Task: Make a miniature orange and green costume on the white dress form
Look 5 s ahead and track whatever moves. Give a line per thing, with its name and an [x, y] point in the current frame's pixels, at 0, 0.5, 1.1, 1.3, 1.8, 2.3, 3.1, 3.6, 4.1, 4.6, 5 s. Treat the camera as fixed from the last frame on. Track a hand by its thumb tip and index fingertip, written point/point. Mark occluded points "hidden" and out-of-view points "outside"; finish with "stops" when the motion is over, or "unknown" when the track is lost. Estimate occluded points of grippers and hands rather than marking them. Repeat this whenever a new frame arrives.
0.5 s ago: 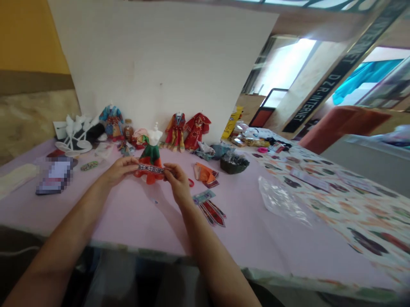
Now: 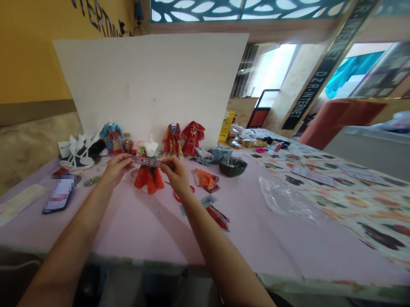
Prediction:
patterned fabric band with red edges: [147, 161] [149, 156] [151, 155] [150, 152] [150, 149] [148, 156] [147, 158] [150, 150] stops
left hand: [135, 159]/[130, 157] [138, 154]/[132, 154] [143, 152]/[139, 151] [137, 152]/[133, 151] [134, 148]/[131, 149] [155, 150]/[149, 147] [142, 152]/[137, 152] [136, 148]/[132, 151] [144, 149]/[140, 150] [140, 147]/[135, 149] [143, 146]/[139, 149]
right hand: [160, 165]/[162, 164] [163, 156]/[164, 156] [162, 153]/[163, 154] [165, 152]/[167, 153] [166, 147]/[169, 149] [145, 160]/[148, 149] [148, 167]/[152, 168] [162, 145]/[165, 151] [160, 147]/[162, 151] [164, 147]/[166, 151] [163, 146]/[165, 149]

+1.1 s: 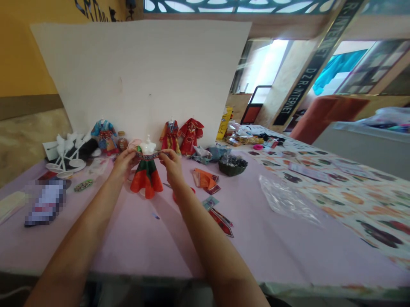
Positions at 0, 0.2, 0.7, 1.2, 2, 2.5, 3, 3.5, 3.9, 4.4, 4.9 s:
left hand: [138, 152]/[134, 152] [132, 153]/[128, 152] [128, 149]/[125, 150] [153, 152]/[145, 148] [137, 153]/[132, 154] [131, 149]/[126, 152] [139, 149]/[135, 151] [135, 147]/[130, 150] [139, 146]/[134, 149] [140, 147]/[135, 150] [142, 147]/[137, 150]
right hand: [159, 153]/[161, 154] [163, 153]/[165, 154] [164, 147]/[168, 149] [141, 164]/[144, 150] [145, 171]/[149, 172] [160, 146]/[163, 151] [157, 147]/[160, 151] [162, 147]/[164, 151] [160, 145]/[162, 148] [157, 148]/[160, 150] [153, 148]/[157, 151]

